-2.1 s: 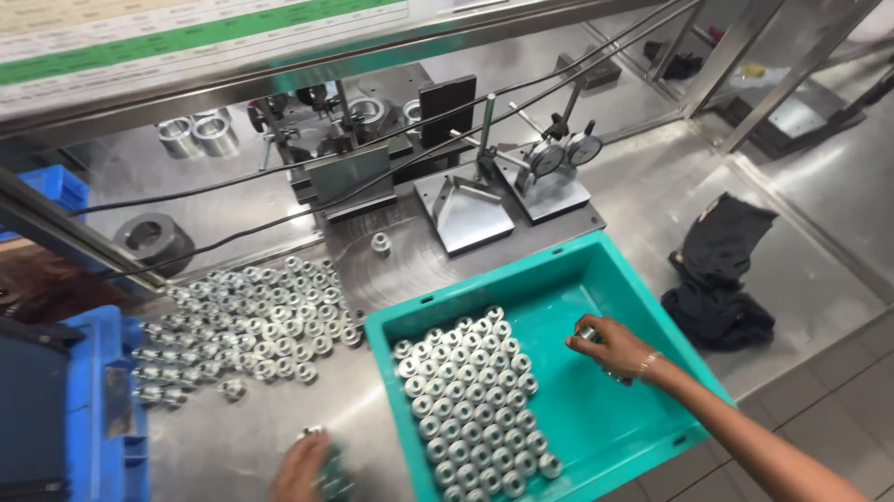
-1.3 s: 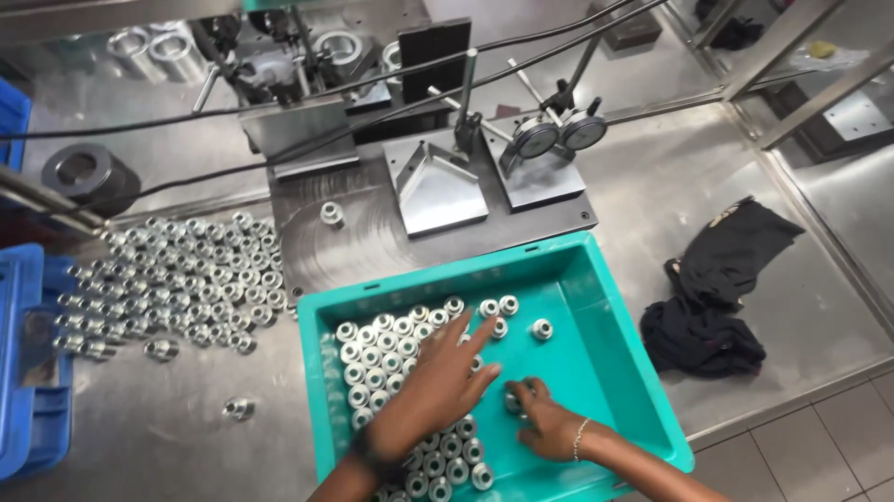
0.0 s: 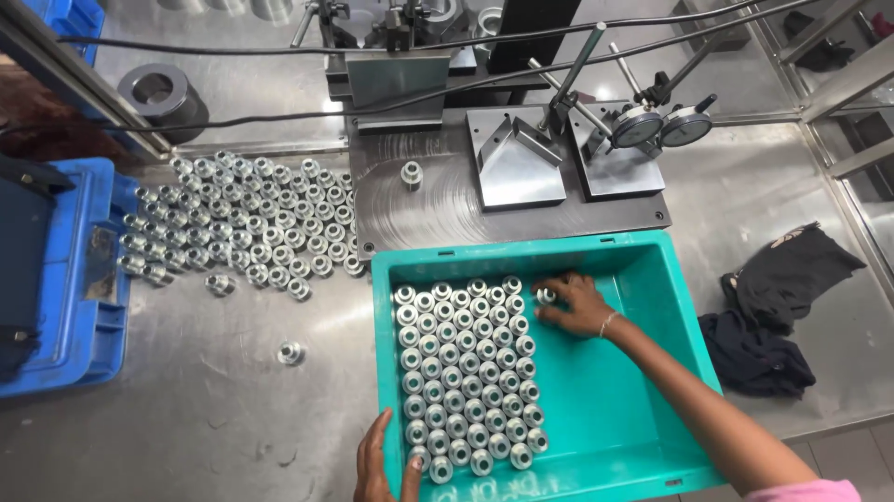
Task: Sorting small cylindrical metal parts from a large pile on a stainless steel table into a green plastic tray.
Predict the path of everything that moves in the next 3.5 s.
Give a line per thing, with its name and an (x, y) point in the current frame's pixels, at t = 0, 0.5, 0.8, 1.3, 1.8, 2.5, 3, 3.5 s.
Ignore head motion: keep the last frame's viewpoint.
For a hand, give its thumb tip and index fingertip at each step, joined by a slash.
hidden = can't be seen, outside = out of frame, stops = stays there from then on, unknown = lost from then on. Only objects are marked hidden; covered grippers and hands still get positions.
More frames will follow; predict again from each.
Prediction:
handful of metal bushings 2: (553, 294) (563, 408) (559, 409) (555, 408) (551, 392) hidden hidden hidden
handful of metal bushings 3: hidden hidden hidden hidden hidden hidden (295, 257) (285, 301)
left hand: (409, 459)/(381, 417) (409, 455)/(379, 414) (408, 454)/(379, 411) (409, 452)/(380, 414) (418, 445)/(391, 401) (230, 402)/(192, 359) (255, 276)/(237, 240) (266, 269)/(237, 261)
right hand: (541, 317)/(540, 289) (562, 414)/(566, 375) (572, 405)/(563, 378) (575, 389)/(564, 356) (567, 402)/(557, 360) (264, 436)/(268, 369) (260, 281)/(273, 250) (252, 311)/(276, 290)

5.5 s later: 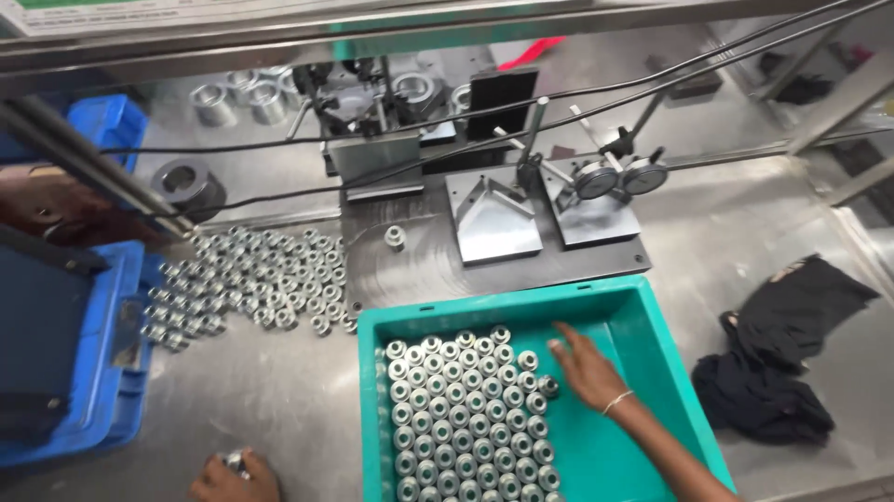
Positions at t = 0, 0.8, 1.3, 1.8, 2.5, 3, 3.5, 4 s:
handful of metal bushings 3: (538, 375) (538, 348) (531, 334) (529, 325) (529, 325) hidden hidden hidden
handful of metal bushings 4: (235, 464) (234, 460) hidden hidden (593, 327) (583, 333) (556, 342) (551, 338)
right hand: (552, 351)/(554, 332) (536, 356)/(535, 336) (547, 354)/(528, 316) (622, 368)/(618, 338) (623, 365)/(624, 337) (592, 311)/(600, 310) (579, 321)/(571, 306) (584, 304)/(558, 305)

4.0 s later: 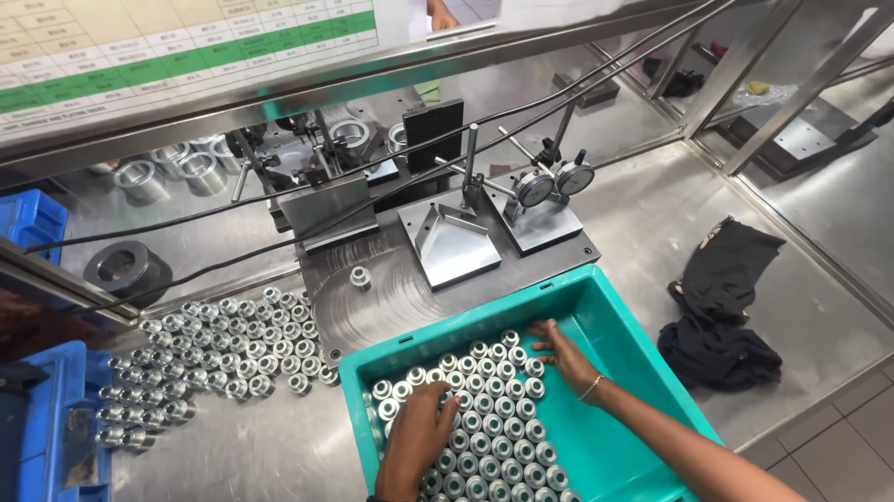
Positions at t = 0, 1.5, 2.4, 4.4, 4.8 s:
handful of metal bushings 5: hidden (229, 402) (223, 411) (575, 426) (592, 438)
handful of metal bushings 6: hidden (134, 447) (172, 439) outside (569, 342)
left hand: (455, 397)/(445, 383) outside (201, 428)/(173, 429) (316, 454)/(308, 447) (583, 349)/(569, 336)
right hand: (549, 323)/(526, 329) (295, 467)/(289, 428) (203, 438)/(208, 409) (582, 440)/(557, 407) (596, 440)/(587, 423)

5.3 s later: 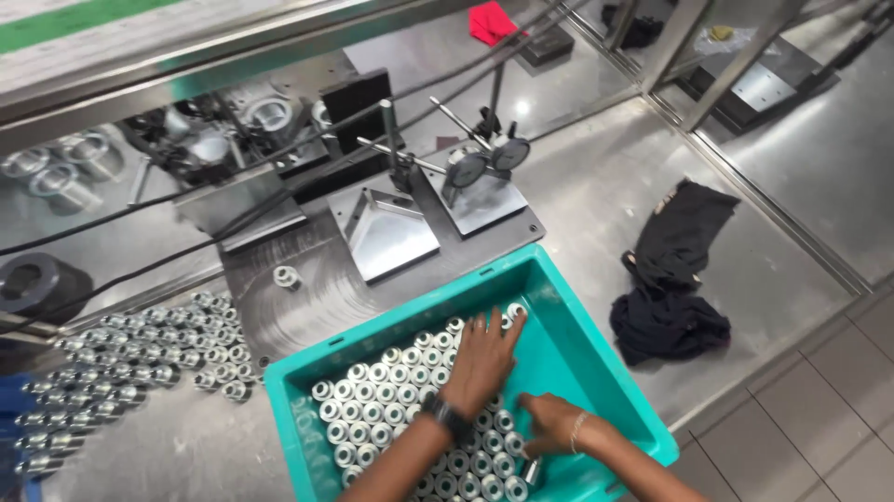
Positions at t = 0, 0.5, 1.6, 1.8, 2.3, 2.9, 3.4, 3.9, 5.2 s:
handful of metal bushings 5: (527, 432) (526, 459) (513, 461) (513, 461) (513, 461) (513, 461) hidden hidden hidden
handful of metal bushings 6: (508, 317) (498, 327) (498, 327) (490, 336) (545, 418) (536, 431) (542, 405) hidden hidden
handful of metal bushings 8: hidden hidden hidden hidden hidden hidden hidden (45, 442) (52, 424)
left hand: (515, 362)/(520, 316) (448, 375)/(447, 363) (431, 361)/(433, 357) (430, 361)/(432, 358) (423, 354)/(426, 350) (428, 347)/(422, 347) (423, 336)/(426, 331) outside/(117, 491) (109, 421)/(62, 397)
right hand: (532, 458)/(519, 408) (541, 479)/(550, 458) (533, 457)/(516, 413) (485, 353)/(479, 322) (537, 423)/(547, 403) (525, 402)/(540, 420) (538, 396)/(531, 387) (298, 465)/(308, 446) (189, 405)/(190, 364)

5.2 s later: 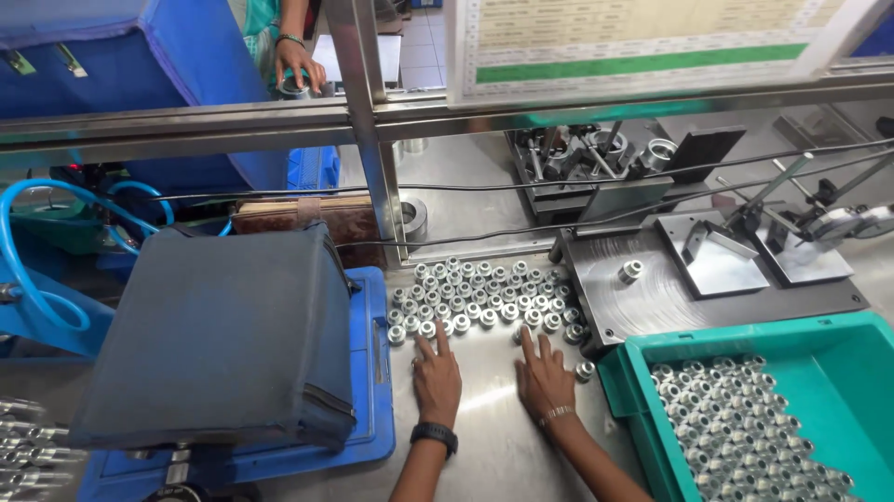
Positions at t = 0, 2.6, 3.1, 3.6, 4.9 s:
handful of metal bushings 7: (538, 351) (844, 398) (818, 416) (798, 408) hidden
handful of metal bushings 8: (433, 342) hidden (807, 382) (801, 372) (838, 383)
right hand: (518, 366)/(527, 331) (826, 406)/(822, 389) (826, 406)/(811, 405) (824, 380)/(796, 381) (880, 333)/(836, 336)

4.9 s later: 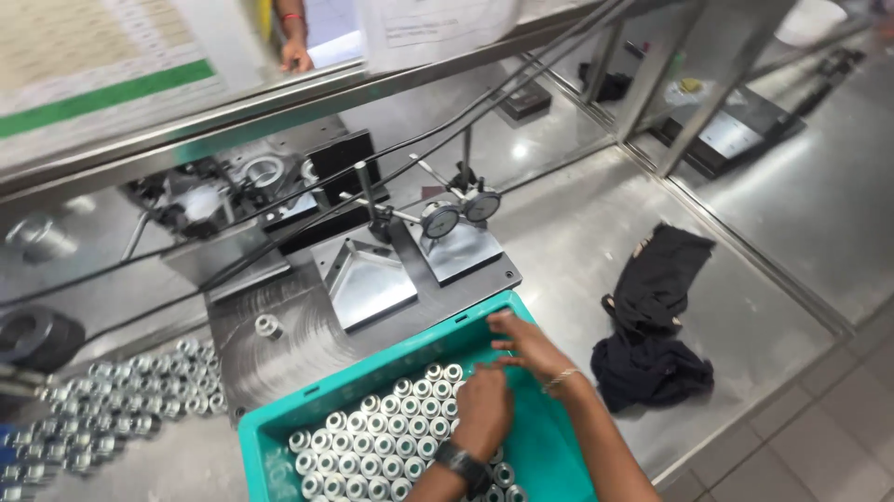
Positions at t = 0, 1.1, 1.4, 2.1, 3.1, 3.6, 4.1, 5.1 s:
handful of metal bushings 9: hidden hidden hidden (100, 428) outside outside (528, 381) (508, 378)
handful of metal bushings 10: hidden hidden hidden (36, 453) outside outside outside (558, 461)
left hand: (507, 389)/(497, 371) outside outside (90, 464)/(48, 433) outside unknown
right hand: (503, 319)/(493, 323) (502, 334)/(489, 312) (338, 429)/(330, 404) (93, 464)/(85, 436) outside outside (518, 388)/(522, 373) (528, 392)/(508, 359)

